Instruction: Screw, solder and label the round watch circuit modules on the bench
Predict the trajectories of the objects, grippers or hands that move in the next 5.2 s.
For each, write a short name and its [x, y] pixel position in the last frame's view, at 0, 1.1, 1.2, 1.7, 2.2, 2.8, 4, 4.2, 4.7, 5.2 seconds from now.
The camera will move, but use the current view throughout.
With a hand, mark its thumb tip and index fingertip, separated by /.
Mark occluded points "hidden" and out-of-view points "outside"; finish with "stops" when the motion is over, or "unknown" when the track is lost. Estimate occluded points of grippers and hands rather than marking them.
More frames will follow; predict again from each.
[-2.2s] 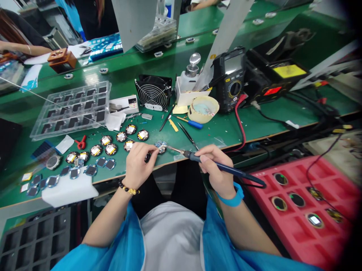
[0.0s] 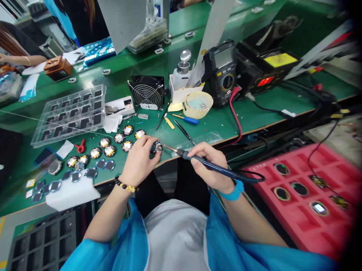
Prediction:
blue soldering iron: [208, 164] [224, 166] [225, 167] [232, 169] [234, 170] [219, 173] [212, 171] [211, 171] [210, 171] [219, 170]
left hand: [158, 150]/[160, 141] [146, 149]/[159, 136] [151, 146]/[154, 132] [158, 147]/[156, 133] [161, 149]/[160, 139] [161, 150]/[161, 142] [161, 150]/[158, 142] stops
right hand: [191, 160]/[190, 158] [202, 157]/[201, 157] [205, 157]/[204, 157] [208, 159]/[206, 158] [208, 160]/[206, 158] [197, 165]/[197, 164] [194, 165]/[193, 163] [193, 165]/[192, 163] [193, 165]/[193, 163] [199, 162]/[198, 161]

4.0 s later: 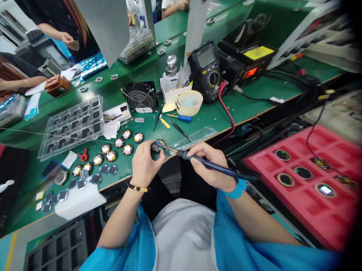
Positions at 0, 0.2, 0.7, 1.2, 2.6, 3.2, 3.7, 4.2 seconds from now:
blue soldering iron: [206, 162] [205, 162] [204, 162] [211, 160] hidden outside [261, 9] hidden
small dark watch screen: [156, 148] [156, 148] [156, 148] [155, 147] [136, 144] [134, 143] [132, 153] [130, 162]
left hand: [160, 150]/[156, 142] [160, 151]/[156, 142] [160, 150]/[156, 142] [159, 150]/[154, 142] [127, 150]/[130, 144] [130, 147]/[129, 141] [129, 168]/[123, 160] [118, 183]/[112, 176]

